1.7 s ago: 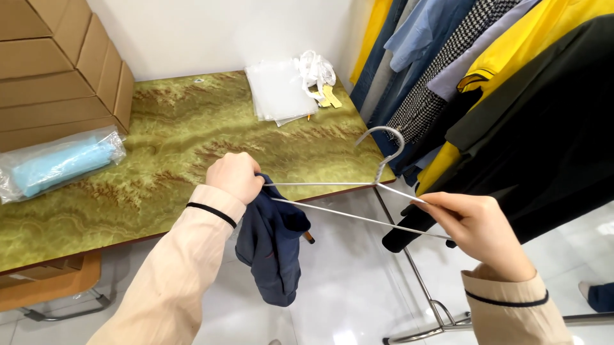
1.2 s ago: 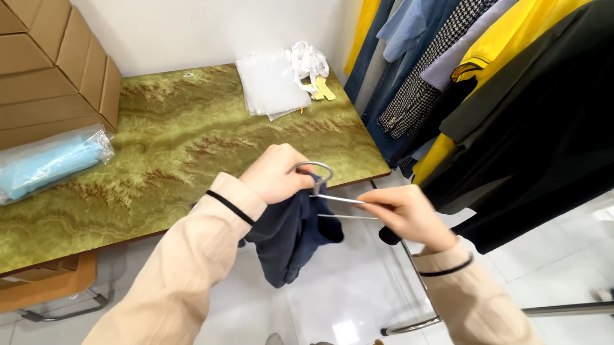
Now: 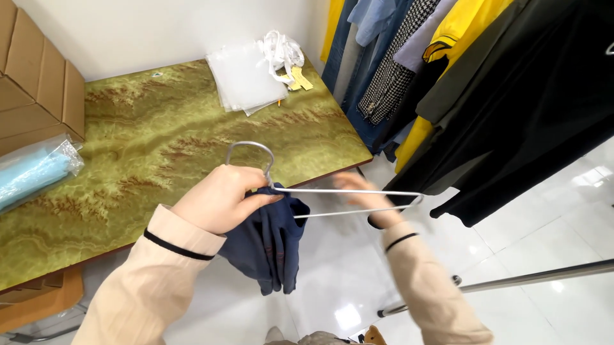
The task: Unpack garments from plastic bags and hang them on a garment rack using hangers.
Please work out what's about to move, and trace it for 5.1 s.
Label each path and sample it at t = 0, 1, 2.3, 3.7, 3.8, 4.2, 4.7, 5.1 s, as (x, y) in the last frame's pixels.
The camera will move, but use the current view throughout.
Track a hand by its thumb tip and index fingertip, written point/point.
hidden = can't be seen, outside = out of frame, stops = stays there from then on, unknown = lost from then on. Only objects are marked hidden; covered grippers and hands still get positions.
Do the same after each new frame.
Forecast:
navy T-shirt with red lettering: (267, 240) (293, 234) (316, 230) (304, 261) (302, 258) (320, 208) (342, 227) (361, 221)
silver metal hanger: (272, 195) (278, 191) (292, 168) (341, 210) (342, 207) (365, 187) (360, 185) (346, 181)
left hand: (274, 199)/(263, 199) (277, 198)/(272, 200) (246, 185)/(227, 181) (259, 201)/(249, 203) (259, 198)/(252, 187) (372, 261)/(341, 228) (323, 239)/(316, 242) (317, 212)/(303, 211)
right hand: (342, 191)/(336, 177) (329, 175)/(343, 183) (368, 195)/(374, 206) (347, 211)/(349, 224) (346, 209)/(348, 220) (365, 198)/(359, 191) (341, 204)/(350, 202) (443, 174)/(441, 151)

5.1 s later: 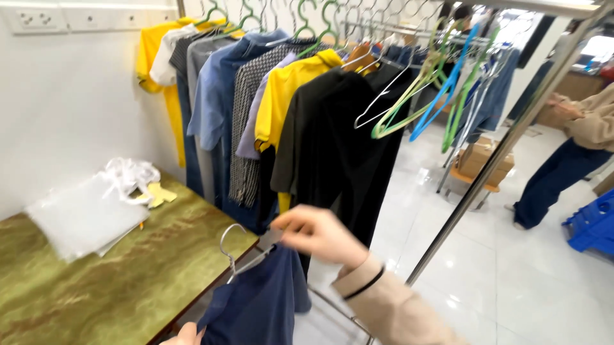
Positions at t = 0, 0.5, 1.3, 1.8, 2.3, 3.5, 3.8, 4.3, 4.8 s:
navy T-shirt with red lettering: (259, 307) (292, 237) (345, 157) (368, 159) (360, 169) (282, 266) stops
silver metal hanger: (233, 274) (293, 186) (383, 51) (400, 41) (385, 46) hidden hidden hidden hidden
bunch of empty hangers: (432, 96) (439, 82) (450, 74) (455, 72) (446, 79) hidden hidden hidden hidden
left hand: (214, 322)/(198, 330) (266, 225)/(254, 235) (353, 66)/(352, 77) (379, 53)/(379, 63) (381, 77)/(371, 76) outside outside outside outside
right hand: (282, 239)/(274, 223) (343, 108)/(358, 105) (376, 110)/(396, 116) (377, 108)/(400, 116) (377, 113)/(392, 114) outside outside outside outside

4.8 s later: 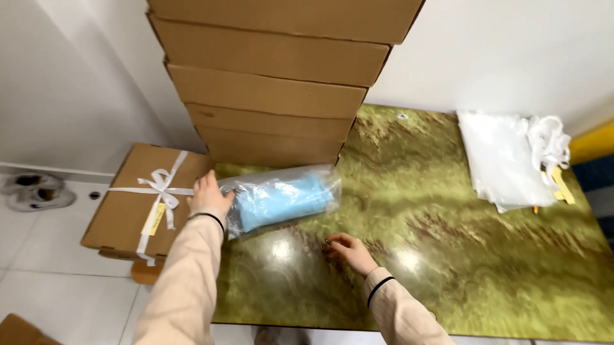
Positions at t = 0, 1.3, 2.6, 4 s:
clear plastic zip bag: (278, 199) (308, 226) (379, 271) (365, 239)
rolled light blue garment: (283, 200) (310, 225) (360, 239) (346, 228)
left hand: (231, 193)/(211, 172) (297, 222)/(294, 224) (380, 285)/(386, 263) (344, 224)/(341, 204)
right hand: (331, 244)/(327, 240) (339, 239)/(346, 235) (402, 270)/(401, 274) (434, 222)/(436, 229)

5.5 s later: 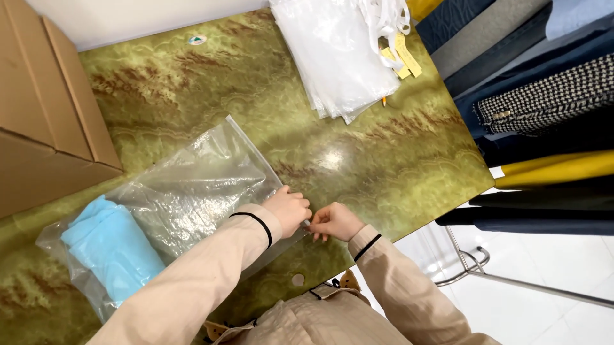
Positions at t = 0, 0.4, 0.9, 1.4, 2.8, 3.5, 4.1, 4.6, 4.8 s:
clear plastic zip bag: (182, 211) (181, 209) (183, 210) (209, 230) (213, 221) (196, 232) (200, 240) (203, 243) (204, 245)
left hand: (298, 225)/(302, 219) (303, 228)/(303, 224) (307, 213)/(300, 210) (271, 172)/(263, 175) (221, 151)/(196, 136) (255, 182)/(254, 188) (261, 201)/(259, 206) (232, 199)/(229, 205) (198, 203)/(194, 210)
right hand: (310, 231)/(309, 231) (312, 234)/(311, 234) (313, 225)/(315, 225) (325, 228)/(325, 228) (274, 195)/(286, 202) (268, 205)/(286, 211) (271, 206)/(276, 209) (288, 195)/(293, 194) (291, 191)/(301, 192)

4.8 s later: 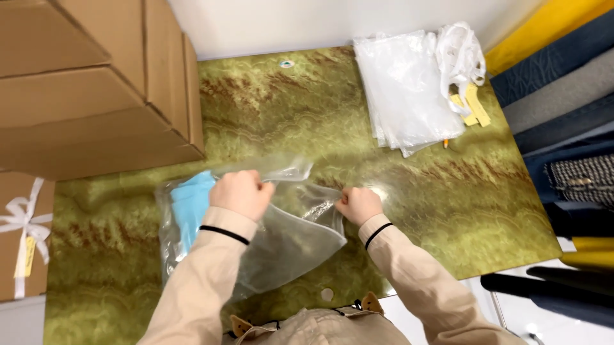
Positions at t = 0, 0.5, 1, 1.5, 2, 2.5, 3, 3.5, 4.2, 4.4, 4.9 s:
clear plastic zip bag: (257, 228) (237, 244) (238, 255) (270, 234) (264, 238) (256, 240) (249, 232) (244, 234) (251, 243) (239, 235) (232, 214)
rolled light blue garment: (192, 211) (192, 211) (192, 211) (206, 237) (250, 247) (377, 215) (364, 149) stops
left hand: (268, 186)/(261, 192) (312, 206)/(307, 209) (209, 203)/(209, 203) (176, 233)/(176, 217) (183, 234)/(177, 215) (179, 230)/(169, 212) (177, 233)/(162, 218) (152, 222)/(142, 218) (151, 197)/(150, 202) (136, 194)/(135, 199) (129, 201)/(123, 204)
right hand: (339, 203)/(348, 206) (272, 222)/(272, 212) (228, 253)/(230, 241) (178, 264)/(180, 239) (242, 271)/(223, 236) (359, 231)/(376, 201) (345, 152)/(377, 130) (315, 181)/(328, 164) (311, 166)/(315, 168) (318, 152)/(321, 155) (304, 130)/(310, 130)

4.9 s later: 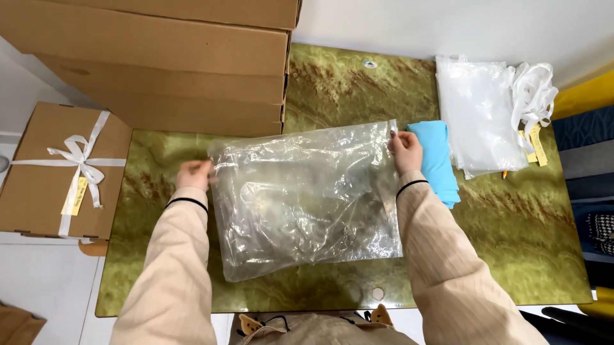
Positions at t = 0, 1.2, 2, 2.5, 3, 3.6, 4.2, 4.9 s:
clear plastic zip bag: (307, 198) (296, 196) (297, 199) (296, 202) (290, 203) (294, 203) stops
left hand: (213, 163)/(203, 165) (214, 227)/(216, 233) (206, 258)/(221, 265) (221, 269)/(227, 270) (216, 274)/(218, 275) (201, 269)/(202, 272) (211, 275)/(209, 282) (196, 259)/(197, 270)
right hand: (393, 133)/(397, 134) (381, 239)/(384, 240) (379, 236)/(383, 240) (377, 235)/(378, 240) (375, 234)/(377, 239) (379, 236)/(383, 243) (376, 213)/(375, 226) (370, 221)/(374, 227)

